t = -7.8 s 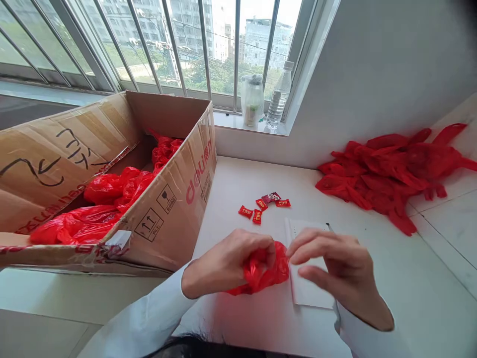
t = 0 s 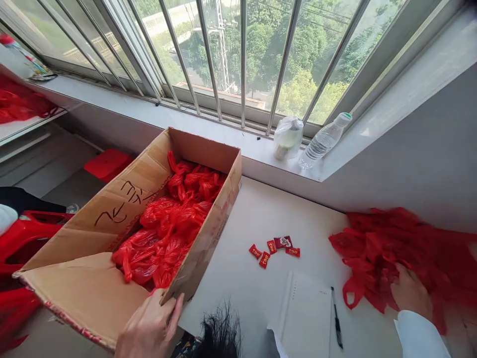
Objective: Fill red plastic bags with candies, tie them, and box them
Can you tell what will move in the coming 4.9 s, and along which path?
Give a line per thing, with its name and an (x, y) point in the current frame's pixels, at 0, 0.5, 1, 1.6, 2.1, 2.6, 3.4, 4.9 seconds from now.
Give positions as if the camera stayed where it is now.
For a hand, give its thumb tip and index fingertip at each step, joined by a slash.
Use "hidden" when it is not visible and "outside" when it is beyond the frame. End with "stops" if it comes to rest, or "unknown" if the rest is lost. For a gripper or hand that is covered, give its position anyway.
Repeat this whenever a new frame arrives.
red plastic bag of candies: (395, 281) (390, 274) (402, 299) (396, 303) (391, 302) (391, 302) (393, 304) (392, 315)
black and clear pen: (336, 317) (336, 317) (336, 317) (336, 317) (336, 317) (336, 317) (336, 317) (309, 315)
black pen cap: (339, 338) (339, 338) (339, 338) (339, 338) (339, 338) (339, 338) (339, 338) (288, 312)
white notepad: (306, 318) (306, 318) (306, 318) (306, 318) (306, 318) (306, 318) (306, 318) (298, 299)
right hand: (396, 277)/(392, 256) (381, 270)/(387, 257) (391, 290)/(401, 292) (380, 299)/(388, 299) (379, 297)/(385, 298) (382, 303)/(385, 302) (375, 298)/(385, 299) (306, 316)/(304, 315)

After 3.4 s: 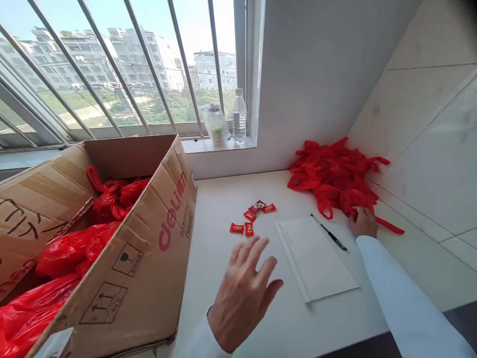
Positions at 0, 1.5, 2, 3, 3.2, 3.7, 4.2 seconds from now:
black and clear pen: (329, 233) (309, 244) (339, 211) (309, 232) (308, 233) stops
black pen cap: (341, 246) (294, 261) (299, 266) stops
white notepad: (315, 256) (294, 240) (295, 242) (294, 238) stops
left hand: (273, 282)/(273, 267) (294, 268)/(288, 254) (292, 266)/(291, 271) (298, 265)/(292, 267) stops
right hand: (348, 210)/(353, 207) (305, 241)/(306, 247) (321, 213)/(320, 217) (289, 233)/(296, 240) stops

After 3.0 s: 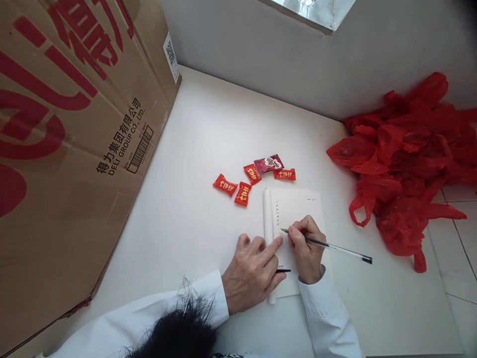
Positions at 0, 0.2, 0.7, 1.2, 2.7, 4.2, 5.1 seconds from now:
red plastic bag of candies: (404, 225) (404, 225) (404, 225) (404, 225) (404, 225) (415, 211) (219, 267)
black and clear pen: (328, 246) (325, 247) (322, 244) (323, 244) (335, 347) (409, 322) (409, 322)
black pen cap: (283, 271) (283, 270) (283, 270) (283, 269) (285, 325) (401, 334) (401, 334)
white notepad: (295, 237) (296, 238) (296, 238) (296, 237) (314, 291) (309, 256) (342, 271)
left hand: (284, 273)/(273, 264) (284, 272)/(273, 265) (283, 271)/(274, 264) (284, 271)/(275, 264) (279, 315)/(269, 304) (266, 263)/(277, 239) (192, 235)/(196, 216)
right hand: (292, 226)/(297, 239) (290, 227)/(296, 240) (288, 226)/(294, 238) (289, 225)/(295, 238) (327, 315)/(279, 301) (405, 217)/(418, 214) (268, 268)/(241, 258)

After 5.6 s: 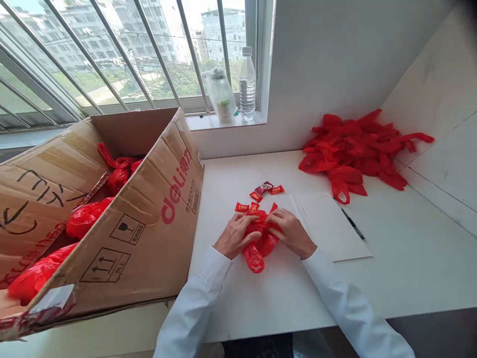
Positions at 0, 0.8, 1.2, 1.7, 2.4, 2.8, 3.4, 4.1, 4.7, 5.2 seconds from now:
red plastic bag of candies: (259, 239) (260, 236) (260, 240) (264, 247) (260, 237) (247, 236) (253, 244) (239, 247) (240, 250) (253, 249)
red candy with yellow lettering: (253, 208) (253, 208) (253, 208) (253, 208) (253, 208) (253, 208) (253, 208) (252, 210) (240, 244) hidden
left hand: (261, 234)/(261, 221) (236, 232)/(238, 215) (232, 229)/(234, 229) (246, 247)/(236, 223) (224, 229)/(231, 225) (196, 247)/(214, 222) (249, 258)/(241, 259) (217, 254)/(225, 243) (219, 242)/(217, 214) (222, 250)/(221, 220)
right hand: (269, 228)/(266, 229) (296, 247)/(288, 226) (288, 234)/(280, 232) (297, 256)/(286, 236) (291, 218)/(284, 216) (288, 246)/(291, 239) (291, 261)/(291, 246) (255, 212)/(252, 209) (253, 242)/(251, 242) (276, 243)/(257, 246)

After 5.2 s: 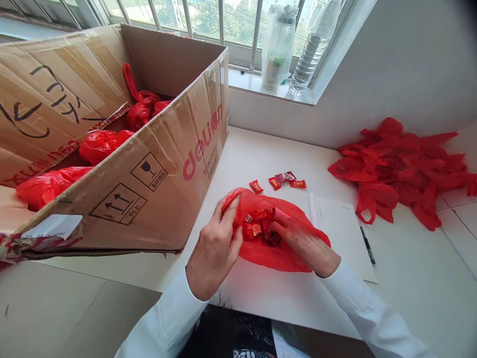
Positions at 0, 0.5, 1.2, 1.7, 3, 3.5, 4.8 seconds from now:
red plastic bag of candies: (272, 234) (281, 237) (284, 239) (286, 240) (280, 235) (271, 227) (299, 241)
dark red wrapped candy: (271, 234) (283, 214) (298, 189) (296, 196) (269, 232) hidden hidden
left hand: (235, 223)/(244, 192) (240, 228)/(248, 194) (236, 225)/(245, 191) (234, 228)/(245, 192) (229, 235)/(251, 191) (228, 233)/(248, 190) (237, 221)/(231, 223)

